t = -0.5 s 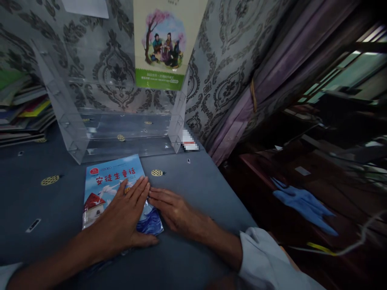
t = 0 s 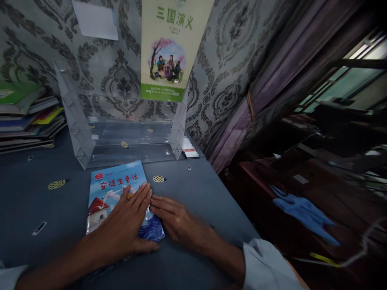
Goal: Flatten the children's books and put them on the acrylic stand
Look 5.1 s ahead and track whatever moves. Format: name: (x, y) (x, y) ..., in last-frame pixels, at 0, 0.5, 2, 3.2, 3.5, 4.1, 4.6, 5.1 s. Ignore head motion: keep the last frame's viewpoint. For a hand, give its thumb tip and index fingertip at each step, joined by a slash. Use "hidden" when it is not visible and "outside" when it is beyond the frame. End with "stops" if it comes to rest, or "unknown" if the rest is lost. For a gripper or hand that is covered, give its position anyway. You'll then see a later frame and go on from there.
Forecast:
blue fairy-tale book: (122, 205) (123, 201) (120, 203) (120, 207) (112, 208) (91, 212) stops
left hand: (157, 247)/(155, 193) (153, 216)/(158, 194) (156, 238)/(160, 215) (151, 254)/(162, 218) (156, 241)/(158, 213) (144, 203)/(140, 187) (138, 211)/(140, 189) (136, 212)/(143, 192)
right hand: (159, 217)/(145, 210) (159, 218)/(146, 212) (168, 249)/(150, 237) (172, 255)/(150, 237) (170, 247)/(149, 234) (152, 205)/(136, 201) (152, 208)/(136, 201) (156, 216)/(137, 204)

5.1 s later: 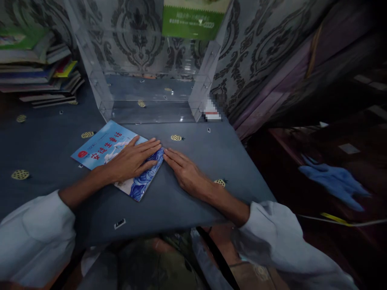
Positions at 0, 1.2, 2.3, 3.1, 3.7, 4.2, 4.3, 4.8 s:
blue fairy-tale book: (121, 157) (119, 157) (120, 156) (127, 159) (128, 162) (123, 167) stops
left hand: (158, 161)/(163, 148) (147, 184)/(163, 175) (135, 220)/(146, 194) (90, 179)/(94, 155) (97, 176)/(96, 151) (112, 159)/(106, 141) (113, 158)/(106, 141) (90, 139)/(95, 134)
right hand: (174, 167)/(158, 156) (158, 201)/(142, 190) (149, 216)/(135, 216) (105, 166)/(93, 161) (132, 147)/(128, 136) (135, 172)/(130, 157) stops

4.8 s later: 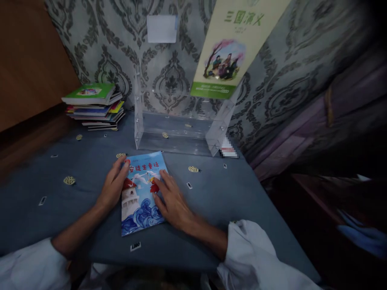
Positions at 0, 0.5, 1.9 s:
blue fairy-tale book: (143, 189) (146, 188) (204, 108)
left hand: (127, 160)/(128, 156) (132, 160)/(139, 161) (197, 107)/(202, 87)
right hand: (154, 194)/(152, 180) (157, 189)/(160, 171) (219, 117)/(212, 113)

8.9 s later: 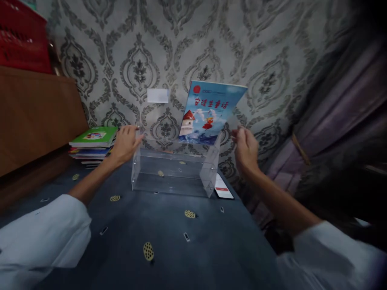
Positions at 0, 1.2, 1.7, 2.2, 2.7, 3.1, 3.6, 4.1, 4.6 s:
bright green book with cartoon picture: (95, 135) (93, 139) (91, 139) (88, 146) (82, 185) (85, 202) (84, 205) (83, 226) (109, 243)
left hand: (142, 134)/(140, 129) (91, 152)/(94, 147) (90, 148)/(97, 141) (90, 161)/(97, 148) (75, 215)/(90, 190) (94, 181)/(95, 174) (94, 185)/(97, 176) (97, 198)/(101, 186) (110, 206)/(115, 197)
right hand: (240, 129)/(231, 126) (175, 210)/(167, 208) (175, 210)/(167, 208) (174, 210)/(165, 209) (173, 210)/(165, 210) (172, 211)/(165, 211) (172, 210)/(164, 210) (172, 211)/(163, 210) (170, 215)/(162, 211)

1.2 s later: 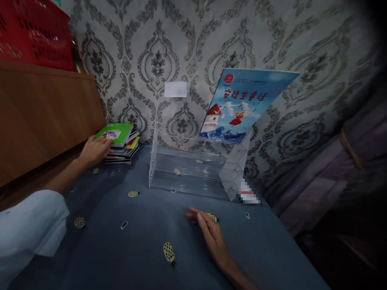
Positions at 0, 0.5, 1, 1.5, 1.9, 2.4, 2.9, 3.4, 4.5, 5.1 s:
bright green book with cartoon picture: (112, 135) (110, 135) (108, 142) (104, 180) (106, 196) (105, 198) (105, 218) (130, 239) (182, 244) (182, 245)
left hand: (110, 147)/(112, 143) (109, 144)/(115, 137) (109, 156)/(116, 144) (98, 208)/(110, 185) (113, 176)/(114, 169) (113, 179)/(115, 171) (116, 193)/(119, 181) (129, 202)/(133, 192) (158, 198)/(161, 190) (165, 206)/(167, 196)
right hand: (198, 214)/(187, 209) (198, 213)/(187, 209) (197, 213)/(185, 210) (197, 214)/(185, 211) (196, 214)/(185, 212) (196, 214)/(184, 211) (195, 214)/(183, 211) (192, 218)/(182, 212) (199, 218)/(194, 206) (215, 216)/(210, 206)

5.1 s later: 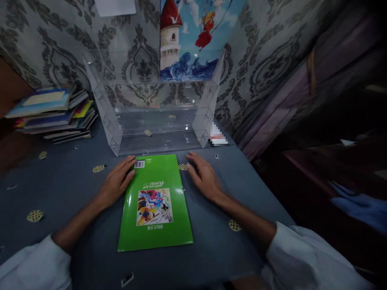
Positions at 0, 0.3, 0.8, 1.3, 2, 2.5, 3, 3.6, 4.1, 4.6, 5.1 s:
bright green book with cartoon picture: (155, 200) (154, 201) (155, 202) (155, 202) (154, 201) (153, 201) (153, 201) (155, 196) (154, 191) stops
left hand: (134, 171)/(138, 160) (137, 174)/(140, 160) (162, 178)/(166, 161) (175, 175)/(180, 158) (175, 172)/(178, 158) (174, 175)/(179, 163) (174, 174)/(179, 164) (185, 249)/(194, 204) (184, 237)/(189, 191) (158, 170)/(146, 164) (173, 172)/(175, 154)
right hand: (187, 165)/(183, 157) (176, 172)/(169, 164) (174, 179)/(168, 166) (180, 171)/(178, 149) (188, 167)/(182, 158) (184, 171)/(176, 163) (182, 174)/(173, 167) (186, 170)/(177, 165) (185, 172)/(175, 168) stops

